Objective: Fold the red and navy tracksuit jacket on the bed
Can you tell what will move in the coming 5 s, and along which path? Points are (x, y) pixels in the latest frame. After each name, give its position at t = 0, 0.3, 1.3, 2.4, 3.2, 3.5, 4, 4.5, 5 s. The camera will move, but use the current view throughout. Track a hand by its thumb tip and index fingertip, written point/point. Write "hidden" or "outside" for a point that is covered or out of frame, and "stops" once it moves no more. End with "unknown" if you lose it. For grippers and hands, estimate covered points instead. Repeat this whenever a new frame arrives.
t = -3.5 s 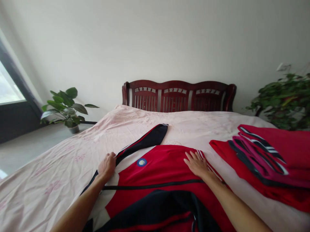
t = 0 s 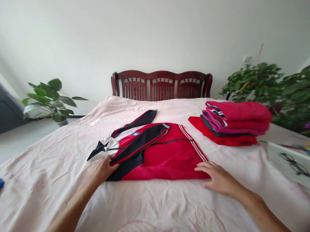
red and navy tracksuit jacket: (155, 153) (155, 150) (151, 147) stops
left hand: (117, 163)/(114, 160) (114, 149)/(114, 151) (96, 160)/(97, 160) (94, 170)/(99, 166) (92, 172)/(99, 168) (93, 171)/(96, 168) (90, 173)/(96, 168) (93, 170)/(98, 168) (102, 168)/(106, 162)
right hand: (203, 180)/(193, 169) (203, 159)/(196, 156) (180, 153)/(178, 146) (161, 133)/(154, 128) (194, 153)/(188, 152) (197, 156)/(190, 154) (197, 154)/(193, 151) (200, 154)/(195, 152) (204, 150)/(197, 148)

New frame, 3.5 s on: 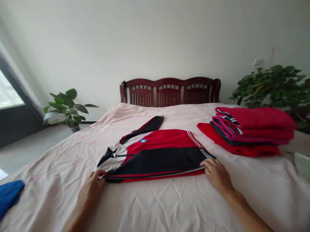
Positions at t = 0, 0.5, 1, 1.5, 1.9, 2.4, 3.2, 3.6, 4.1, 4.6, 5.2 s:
left hand: (102, 178)/(105, 175) (100, 180)/(105, 176) (102, 177)/(107, 176) (110, 175)/(114, 169) (147, 168)/(148, 157) (145, 169)/(145, 157) (145, 170)/(146, 158) (146, 170)/(146, 158) (137, 171)/(138, 159) (124, 168)/(120, 160) (121, 168)/(118, 160)
right hand: (209, 167)/(201, 165) (210, 165)/(204, 161) (213, 165)/(207, 162) (217, 160)/(209, 157) (197, 162)/(193, 155) (218, 164)/(215, 157) (220, 162)/(214, 154) (198, 159)/(194, 149) (198, 162)/(194, 153) stops

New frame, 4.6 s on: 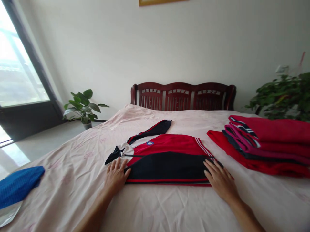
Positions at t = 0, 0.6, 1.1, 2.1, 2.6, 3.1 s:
red and navy tracksuit jacket: (164, 160) (163, 159) (163, 160) (165, 160) (166, 168) (165, 169)
left hand: (129, 168)/(126, 159) (127, 167)/(124, 159) (126, 167)/(124, 159) (127, 183)/(136, 178) unknown
right hand: (206, 171)/(203, 162) (206, 171)/(203, 162) (206, 170)/(203, 163) (225, 186)/(207, 173) (233, 193)/(213, 186) (188, 159)/(183, 150)

